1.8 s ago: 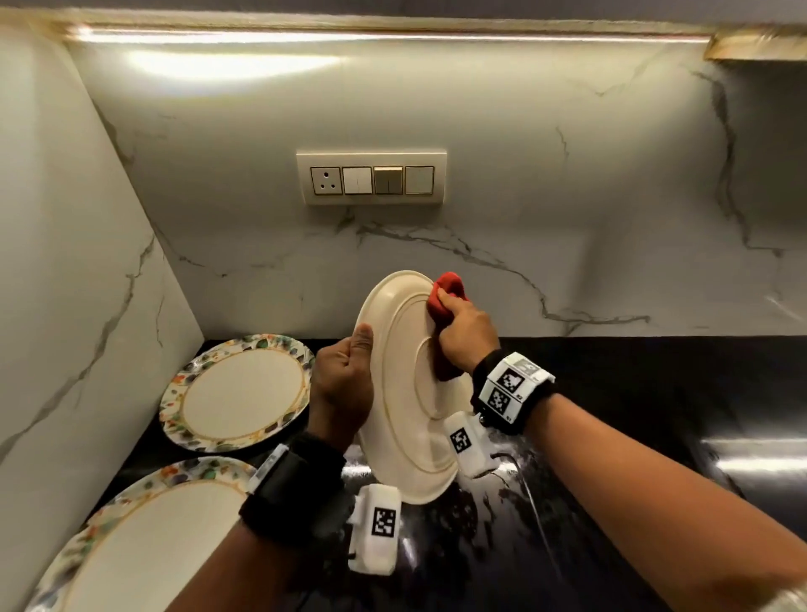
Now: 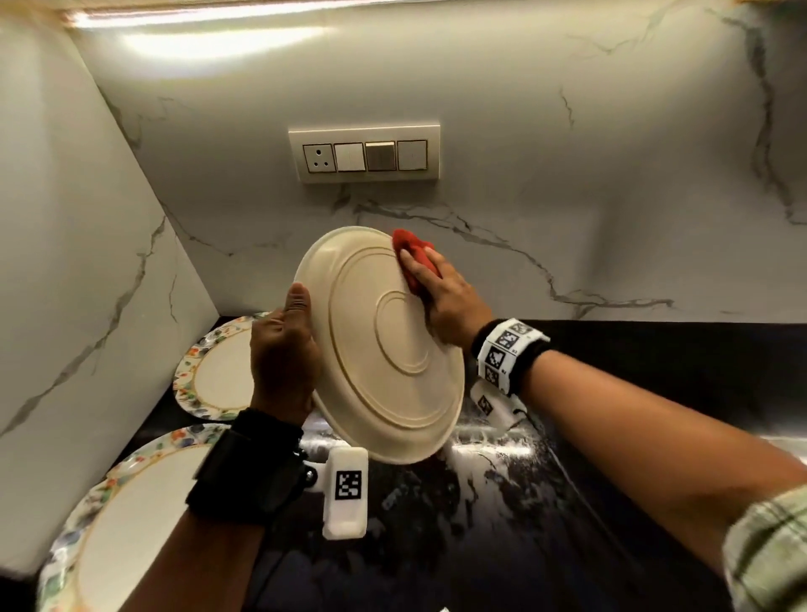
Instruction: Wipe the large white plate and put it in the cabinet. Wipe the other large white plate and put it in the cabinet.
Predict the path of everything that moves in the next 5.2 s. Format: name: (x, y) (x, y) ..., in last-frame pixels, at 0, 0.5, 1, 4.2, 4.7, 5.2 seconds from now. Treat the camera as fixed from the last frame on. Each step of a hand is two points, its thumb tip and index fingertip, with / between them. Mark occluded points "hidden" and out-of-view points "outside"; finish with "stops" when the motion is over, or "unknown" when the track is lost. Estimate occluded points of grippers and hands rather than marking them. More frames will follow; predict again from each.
large white plate: hidden (418, 312) (428, 322) outside outside outside
red cloth: (414, 256) (423, 400) (411, 403) hidden hidden (541, 431)
right hand: (424, 298)/(400, 254) (429, 385)/(409, 365) (411, 400)/(402, 410) outside outside (545, 183)/(533, 190)

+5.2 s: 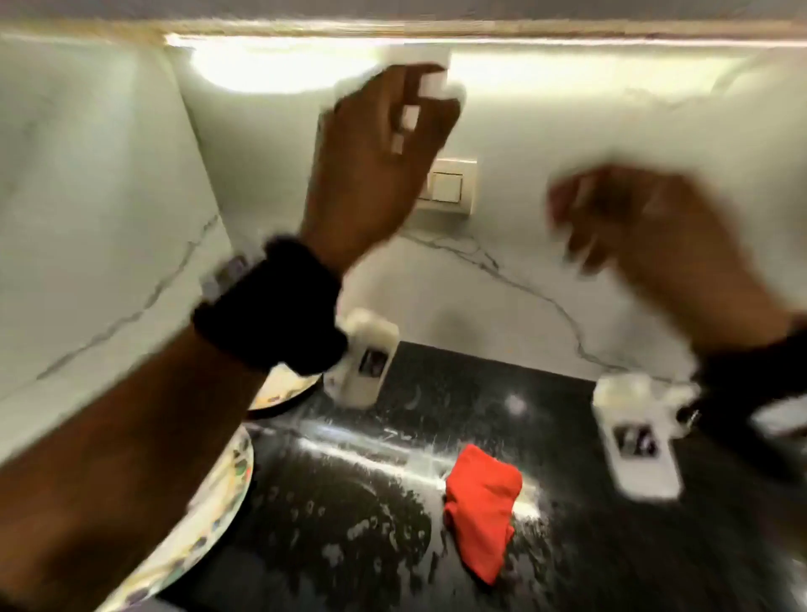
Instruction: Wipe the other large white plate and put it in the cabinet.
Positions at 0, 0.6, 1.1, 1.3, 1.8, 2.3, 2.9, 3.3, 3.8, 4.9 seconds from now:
large white plate with floral rim: (195, 524) (152, 500) (155, 504) (137, 508) (127, 452) (212, 446) (227, 399) (182, 402) (203, 406) (220, 347)
red cloth: (482, 509) (435, 482) (283, 442) (240, 443) (253, 406) (285, 348) (203, 441) (329, 354) (286, 331) (249, 398)
left hand: (443, 101)/(439, 110) (84, 493)/(67, 488) (57, 522)/(61, 543) (31, 515)/(49, 530) (39, 435)/(73, 433) (183, 374)/(204, 416) (156, 358)/(193, 390) (115, 338)/(148, 379) (187, 335)/(198, 379) (197, 309)/(232, 337)
right hand: (536, 243)/(528, 247) (431, 508)/(432, 485) (290, 465)/(291, 443) (249, 457)/(249, 441) (257, 409)/(275, 385) (287, 361)/(305, 326) (203, 502)/(179, 467) (366, 389)/(329, 363) (293, 348)/(291, 319) (244, 461)/(233, 402)

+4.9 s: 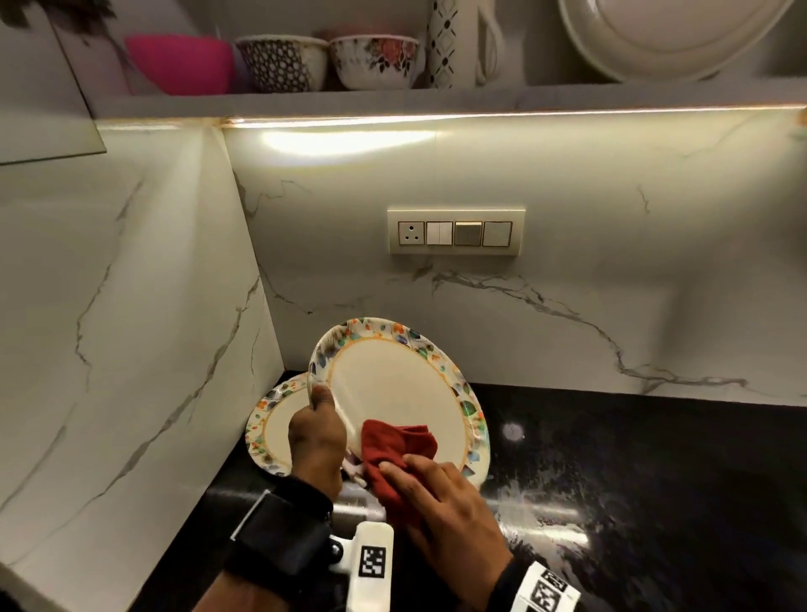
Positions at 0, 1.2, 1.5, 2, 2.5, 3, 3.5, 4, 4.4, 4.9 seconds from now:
large white plate with floral rim: (397, 410) (444, 431) (443, 467) (420, 436) (489, 442) (503, 406) (490, 388) (433, 399) (500, 305) outside
red cloth: (393, 459) (517, 377) (432, 352) (437, 505) (461, 328) (517, 442) (465, 489) (507, 530) (472, 537) hidden
left hand: (318, 377)/(343, 401) (363, 385)/(392, 415) (389, 383)/(406, 415) (332, 379)/(358, 405) (407, 348)/(427, 387) (466, 355)/(478, 382) (457, 416)/(451, 453) (389, 400)/(387, 436) (346, 287)/(370, 349) outside
right hand: (397, 528)/(378, 467) (509, 375)/(504, 357) (455, 387)/(420, 344) (463, 542)/(453, 547) (462, 359)/(428, 327) (488, 449)/(491, 424) (446, 472)/(432, 481) (521, 483)/(517, 463) (597, 355)/(602, 337) outside

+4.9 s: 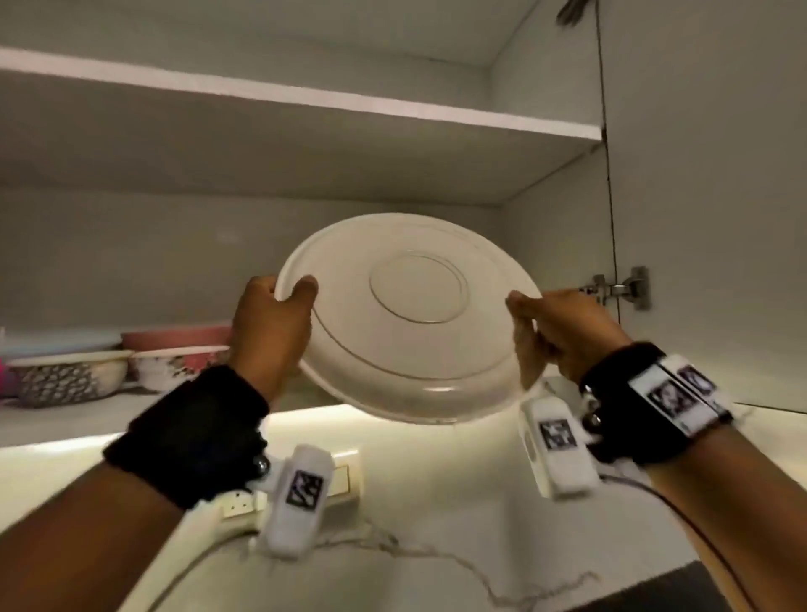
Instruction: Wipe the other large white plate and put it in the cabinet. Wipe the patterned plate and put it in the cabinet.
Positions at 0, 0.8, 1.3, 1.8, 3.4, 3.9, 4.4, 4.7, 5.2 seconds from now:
large white plate with floral rim: (414, 313) (417, 274) (410, 283) (419, 284) hidden hidden hidden hidden hidden
left hand: (309, 275)/(308, 290) (370, 268)/(344, 276) (370, 281)/(349, 286) (375, 283)/(359, 289) outside unknown
right hand: (508, 301)/(510, 323) (471, 262)/(476, 262) (452, 273)/(472, 275) (463, 278)/(478, 282) outside unknown

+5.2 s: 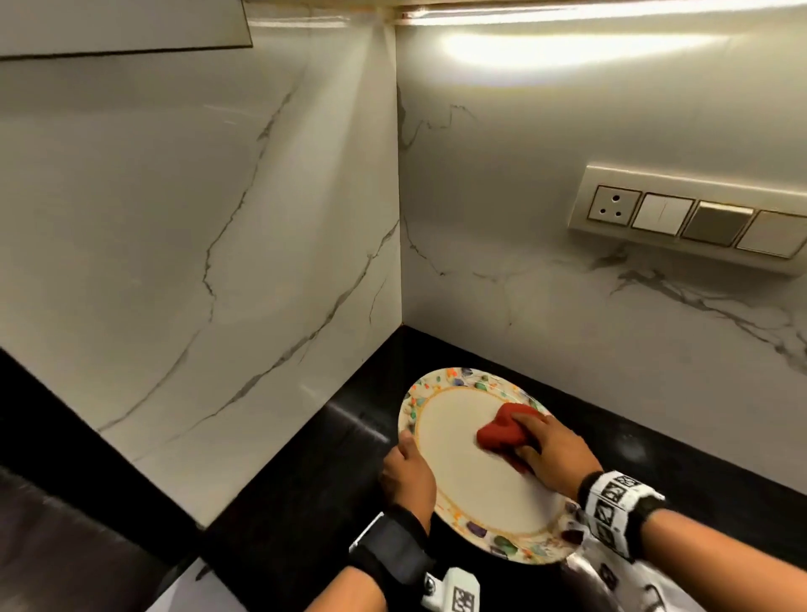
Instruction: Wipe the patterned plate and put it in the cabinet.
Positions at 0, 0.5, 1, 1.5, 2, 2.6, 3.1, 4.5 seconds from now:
smaller plate with patterned rim: (489, 463) (497, 486) (496, 483) (504, 487) (525, 484) (519, 471) (496, 451) (419, 417)
red cloth: (507, 430) (516, 449) (511, 434) (508, 414) (466, 406) (467, 440) (475, 501) (419, 440)
left hand: (404, 427)/(422, 445) (415, 471)/(432, 481) (411, 456)/(428, 472) (430, 441)/(444, 464) (440, 420)/(450, 454) (421, 402)/(441, 428) (391, 400)/(411, 426) (349, 364)/(358, 398)
right hand: (516, 445)/(513, 411) (522, 466)/(515, 424) (515, 450)/(513, 412) (512, 426)/(508, 392) (472, 433)/(454, 392) (456, 488)/(439, 448) (470, 570)/(452, 540) (421, 479)/(392, 438)

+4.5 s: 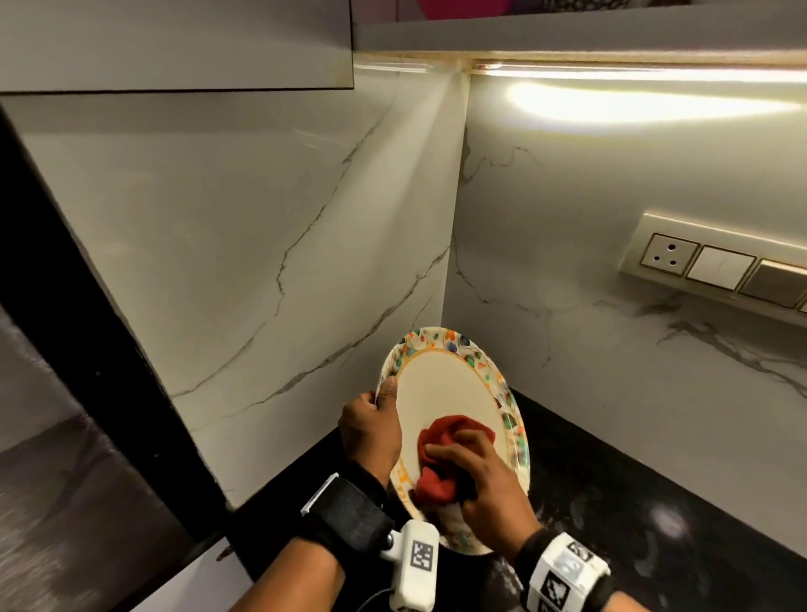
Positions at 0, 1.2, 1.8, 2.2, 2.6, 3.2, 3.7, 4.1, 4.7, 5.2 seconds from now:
smaller plate with patterned rim: (451, 435) (437, 431) (445, 400) (481, 413) (451, 417) (444, 460) (434, 423) (461, 447) (467, 438) (497, 408)
red cloth: (449, 457) (490, 448) (470, 464) (569, 440) (571, 462) (462, 357) (425, 470) (532, 426) (521, 399) (490, 487)
left hand: (391, 373)/(396, 408) (363, 367)/(375, 404) (399, 367)/(411, 380) (399, 393)/(405, 421) (348, 391)/(371, 406) (409, 362)/(403, 405) (370, 351)/(386, 388) (382, 355)/(402, 394) (413, 344)/(424, 382) (474, 387)/(471, 408)
right hand: (447, 496)/(423, 450) (497, 486)/(469, 432) (456, 504)/(456, 451) (526, 453)/(545, 409) (545, 466)/(547, 441) (471, 386)/(457, 339) (418, 552)/(407, 532) (535, 481)/(525, 447) (539, 433)/(514, 367) (499, 497)/(480, 453)

